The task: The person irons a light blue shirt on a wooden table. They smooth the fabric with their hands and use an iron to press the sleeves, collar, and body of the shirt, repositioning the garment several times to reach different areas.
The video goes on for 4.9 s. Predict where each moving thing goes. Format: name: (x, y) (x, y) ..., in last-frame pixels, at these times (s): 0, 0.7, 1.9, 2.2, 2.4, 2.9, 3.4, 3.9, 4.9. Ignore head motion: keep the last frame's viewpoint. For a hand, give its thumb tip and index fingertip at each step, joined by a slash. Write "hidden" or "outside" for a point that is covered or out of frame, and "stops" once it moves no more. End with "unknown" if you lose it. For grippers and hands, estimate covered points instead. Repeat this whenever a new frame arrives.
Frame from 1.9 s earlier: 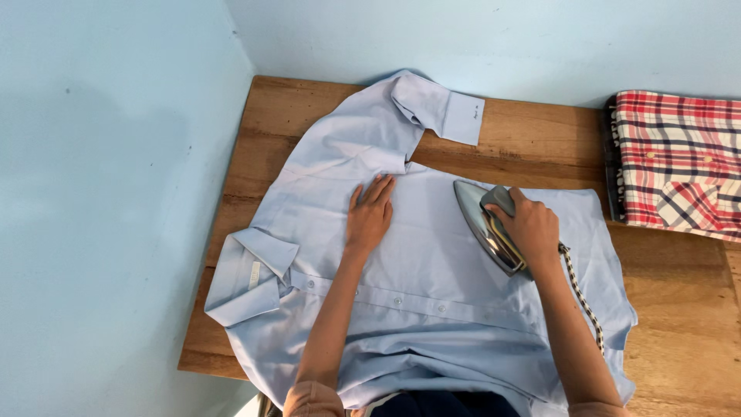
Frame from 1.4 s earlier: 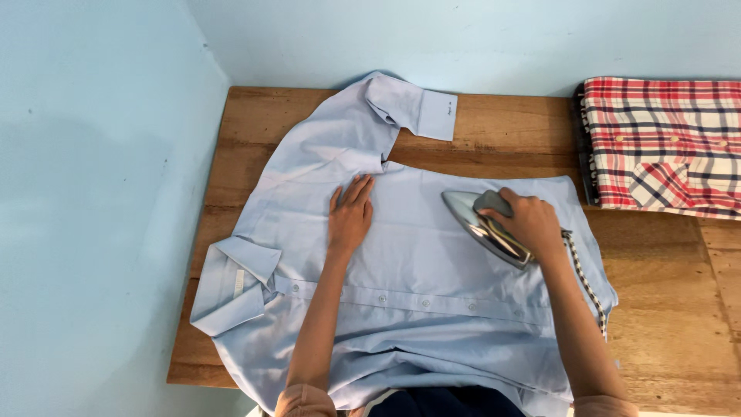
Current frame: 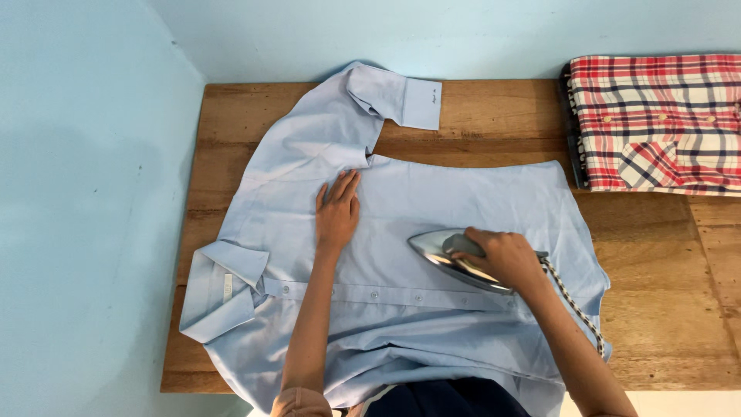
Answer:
gray and chrome clothes iron: (461, 257) (508, 219) (555, 219) (546, 230) (516, 238) (530, 241) (531, 232) (519, 239) (571, 236)
left hand: (354, 196)/(357, 176) (410, 202)/(413, 178) (449, 203)/(449, 176) (448, 201)/(449, 174) stops
right hand: (455, 258)/(469, 239) (502, 199)/(529, 193) (554, 193)/(586, 191) (542, 206)/(571, 202) (516, 216)/(542, 210) (525, 224)/(549, 216) (528, 222)/(551, 213) (515, 238)/(539, 225) (584, 239)/(607, 221)

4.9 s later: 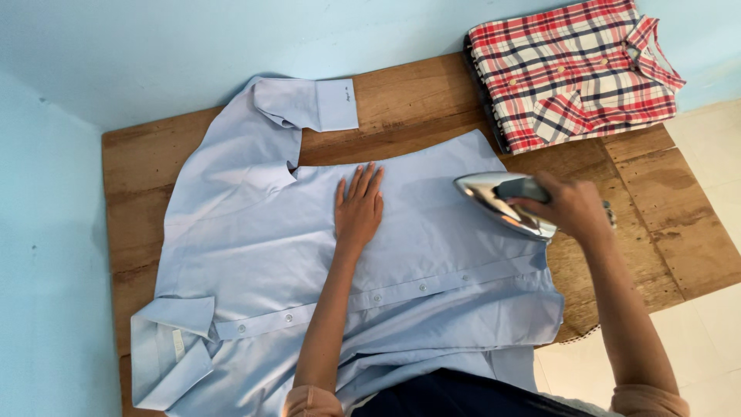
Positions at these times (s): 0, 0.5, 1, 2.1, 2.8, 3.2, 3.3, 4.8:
light blue shirt: (340, 298) (340, 298) (340, 298) (333, 216) (314, 179) (311, 185) (311, 186) (318, 201)
gray and chrome clothes iron: (509, 203) (647, 213) (614, 234) stops
left hand: (379, 194)/(380, 169) (444, 218)/(451, 201) (401, 218)/(410, 202) (150, 154)/(133, 156) (207, 292)/(155, 289) (209, 316)/(141, 319) (214, 320)/(143, 322) (360, 272)/(363, 252)
right hand: (514, 207)/(532, 184) (683, 220)/(695, 218) (706, 286)/(721, 279) (422, 93)/(420, 77) (354, 251)/(343, 222) (355, 256)/(343, 225) (357, 261)/(345, 228) (503, 231)/(525, 211)

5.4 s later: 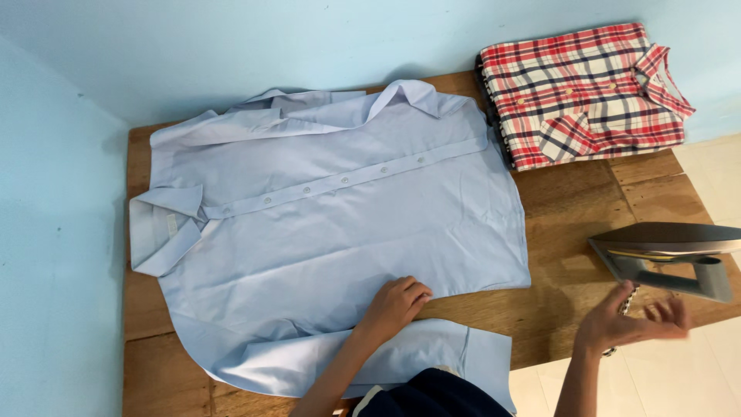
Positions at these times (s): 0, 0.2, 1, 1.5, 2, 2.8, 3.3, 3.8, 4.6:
gray and chrome clothes iron: (665, 256) (665, 256) (368, 203) (262, 261) (265, 254) (265, 261) (288, 261) (315, 274) (304, 236)
left hand: (428, 298)/(427, 296) (443, 282)/(450, 274) (219, 287)/(211, 274) (178, 270)/(132, 266) (174, 269)/(126, 265) (178, 274)/(127, 266) (191, 280)/(147, 265) (188, 282)/(137, 267) (241, 252)/(228, 233)
right hand: (619, 283)/(664, 294) (665, 281)/(711, 292) (374, 201)/(390, 184) (236, 256)/(248, 235) (232, 248)/(247, 228) (237, 266)/(248, 241) (259, 267)/(273, 242) (289, 273)/(302, 246) (277, 229)/(302, 215)

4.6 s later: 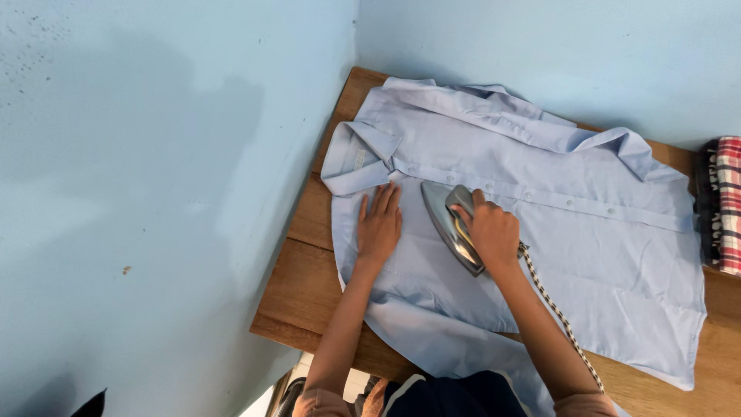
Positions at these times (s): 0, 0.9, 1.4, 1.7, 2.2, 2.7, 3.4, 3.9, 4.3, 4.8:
gray and chrome clothes iron: (454, 225) (473, 268) (518, 308) (540, 308) (524, 265) (519, 244) (575, 264) (570, 299) (589, 315) (629, 283)
left hand: (398, 211)/(396, 188) (401, 213)/(398, 189) (400, 213)/(399, 190) (405, 219)/(406, 197) (459, 239)/(462, 210) (458, 237)/(462, 209) (500, 240)/(503, 212) (502, 238)/(507, 211) stops
right hand: (452, 207)/(479, 207) (474, 261)/(493, 246) (530, 317)/(539, 295) (549, 307)/(570, 292) (532, 250)/(560, 254) (530, 229)/(557, 233) (594, 247)/(622, 258) (581, 298)/(600, 288) (599, 310)/(622, 302) (646, 263)/(678, 285)

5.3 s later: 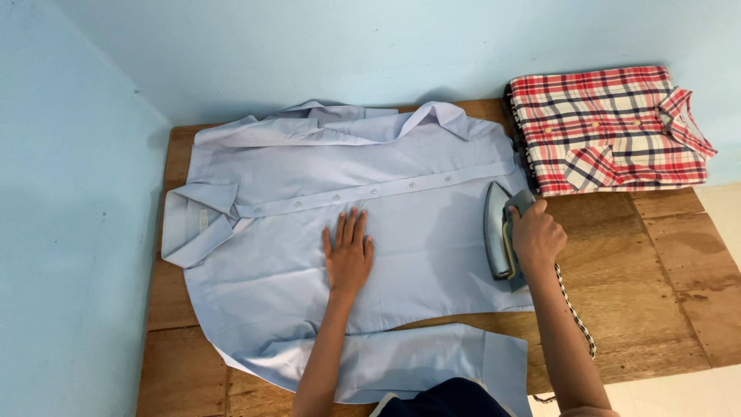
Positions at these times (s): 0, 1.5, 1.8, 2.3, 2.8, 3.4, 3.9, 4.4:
light blue shirt: (357, 213) (357, 213) (357, 213) (351, 223) (343, 228) stops
gray and chrome clothes iron: (507, 232) (678, 287) (632, 289) stops
left hand: (368, 239)/(362, 213) (490, 293)/(502, 279) (384, 293)/(391, 277) (291, 363)/(287, 340) (272, 295)/(269, 291) (284, 300)/(289, 290) (276, 331)/(280, 315) (297, 288)/(295, 267)
right hand: (510, 209)/(538, 217) (705, 319)/(711, 315) (632, 323)/(641, 326) (452, 348)/(458, 333) (475, 251)/(474, 247) (450, 264)/(449, 252) (458, 310)/(448, 289) (426, 260)/(428, 226)

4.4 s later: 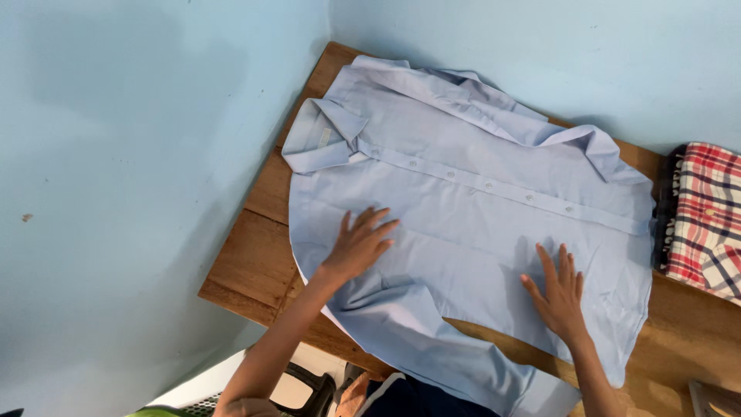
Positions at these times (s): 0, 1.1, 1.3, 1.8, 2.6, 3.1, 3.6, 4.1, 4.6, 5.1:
light blue shirt: (461, 206) (467, 165) (467, 168) (476, 173) stops
gray and chrome clothes iron: (716, 401) (716, 401) (716, 401) (716, 401) (716, 401) outside (716, 337) (426, 249) (386, 246) (389, 243)
left hand: (387, 242)/(393, 222) (433, 226)/(440, 216) (439, 209)/(435, 196) (436, 165)/(427, 154) (474, 278)/(481, 242) (595, 357)/(623, 332) (443, 241)/(452, 220) (341, 185)/(316, 162) stops
right hand: (522, 279)/(540, 248) (507, 232)/(523, 206) (473, 293)/(491, 256) (533, 350)/(547, 335) (566, 367)/(595, 346) outside outside (423, 240)/(445, 231) (376, 235)/(397, 223) (381, 231)/(401, 218)

